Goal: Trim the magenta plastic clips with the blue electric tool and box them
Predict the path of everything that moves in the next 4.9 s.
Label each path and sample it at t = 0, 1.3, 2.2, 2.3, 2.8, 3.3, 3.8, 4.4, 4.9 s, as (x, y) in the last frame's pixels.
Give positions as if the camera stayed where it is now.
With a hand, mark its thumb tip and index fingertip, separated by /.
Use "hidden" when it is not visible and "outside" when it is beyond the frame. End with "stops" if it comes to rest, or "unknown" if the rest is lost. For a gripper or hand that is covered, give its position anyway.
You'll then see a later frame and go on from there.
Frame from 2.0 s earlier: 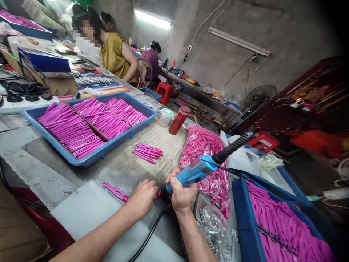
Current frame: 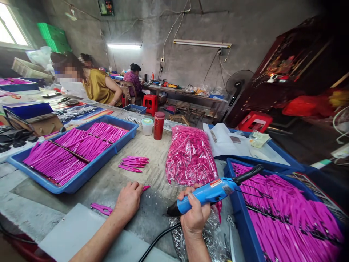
blue electric tool: (212, 192) (211, 192) (211, 192) (211, 191) (212, 191) (212, 191) (210, 189) (177, 164) (172, 164)
magenta plastic clip: (144, 188) (140, 191) (146, 194) (146, 194) (145, 191) (145, 192) (145, 193) (148, 194) (148, 195)
left hand: (140, 191)/(142, 192) (136, 192)/(136, 196) (143, 197)/(142, 200) (143, 197)/(142, 200) (143, 194)/(143, 198) (143, 194)/(143, 198) (142, 196)/(142, 202) (145, 196)/(145, 201) (145, 196)/(146, 200)
right hand: (191, 192)/(198, 187) (191, 192)/(197, 189) (191, 192)/(197, 187) (191, 191)/(197, 187) (192, 192)/(198, 188) (192, 191)/(197, 187) (190, 191)/(196, 186) (156, 172)/(165, 166) (153, 171)/(162, 165)

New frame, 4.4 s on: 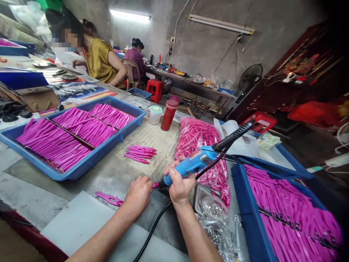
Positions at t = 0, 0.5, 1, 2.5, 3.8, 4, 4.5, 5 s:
blue electric tool: (196, 162) (191, 161) (185, 162) (215, 179) (216, 178) (211, 172) (197, 163) (193, 161)
magenta plastic clip: (154, 186) (150, 184) (150, 184) (161, 192) (163, 192) (161, 191) (157, 190) (156, 189)
right hand: (172, 168)/(181, 162) (168, 166)/(176, 160) (161, 168)/(170, 161) (191, 179)/(198, 173) (192, 179)/(199, 174) (186, 174)/(195, 168) (175, 168)/(183, 162) (170, 167)/(179, 163)

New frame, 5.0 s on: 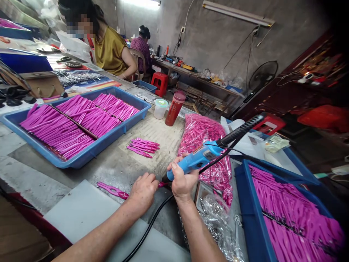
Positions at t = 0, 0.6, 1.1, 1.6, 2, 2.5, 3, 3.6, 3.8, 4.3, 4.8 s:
blue electric tool: (199, 158) (186, 148) (237, 186) (244, 197) (244, 199) (241, 197) (240, 196) (237, 195) (236, 194) (235, 191) (228, 186)
magenta plastic clip: (160, 184) (159, 185) (126, 193) (115, 190) stops
magenta plastic clip: hidden hidden hidden hidden (143, 157) (147, 166) (153, 173) stops
left hand: (154, 185)/(155, 188) (154, 186)/(155, 188) (133, 179)/(131, 184) (126, 166)/(128, 168) (141, 155)/(141, 158) (146, 166)/(142, 169) (151, 176)/(148, 178) (150, 177)/(149, 178) stops
right hand: (174, 163)/(183, 159) (165, 159)/(172, 157) (205, 182)/(214, 178) (209, 191)/(218, 187) (210, 193)/(217, 188) (213, 191)/(217, 188) (213, 191)/(217, 187) (212, 191)/(216, 187) (211, 191)/(216, 187) (208, 189)/(214, 184) (201, 185)/(208, 181)

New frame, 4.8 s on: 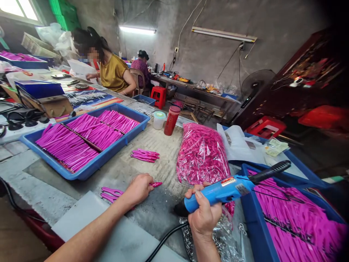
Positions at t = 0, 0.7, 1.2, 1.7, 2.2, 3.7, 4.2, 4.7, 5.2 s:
blue electric tool: (224, 191) (216, 179) (214, 178) (212, 176) (212, 177) (205, 168) (189, 159) (185, 160) (181, 160)
right hand: (198, 190)/(206, 187) (190, 180)/(199, 175) (189, 179)/(197, 176) (188, 178)/(196, 175) (188, 178)/(196, 174) (183, 170)/(191, 167) (167, 164)/(176, 160) (166, 164)/(176, 159) (158, 167)/(166, 164)

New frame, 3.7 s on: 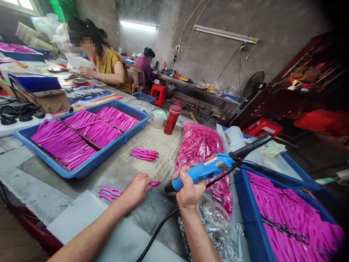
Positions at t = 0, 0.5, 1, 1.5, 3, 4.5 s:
blue electric tool: (206, 169) (190, 160) (186, 160) (182, 160) (214, 174) (186, 153)
right hand: (183, 170)/(191, 167) (168, 164)/(176, 160) (166, 164)/(176, 159) (158, 166)/(166, 164) (189, 174)/(196, 170) (168, 160)/(177, 157)

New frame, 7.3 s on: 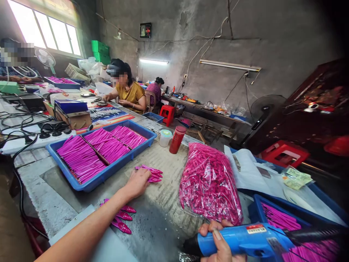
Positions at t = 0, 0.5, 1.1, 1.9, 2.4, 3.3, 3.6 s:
blue electric tool: hidden (252, 240) (250, 238) (249, 237) (248, 234) (208, 192) (207, 192)
magenta plastic clip: (151, 180) (152, 197) (165, 211) (165, 212) (166, 212) stops
left hand: (149, 183)/(149, 182) (150, 203)/(151, 199) (162, 213)/(160, 214) (162, 216)/(161, 215) (162, 215)/(161, 216) stops

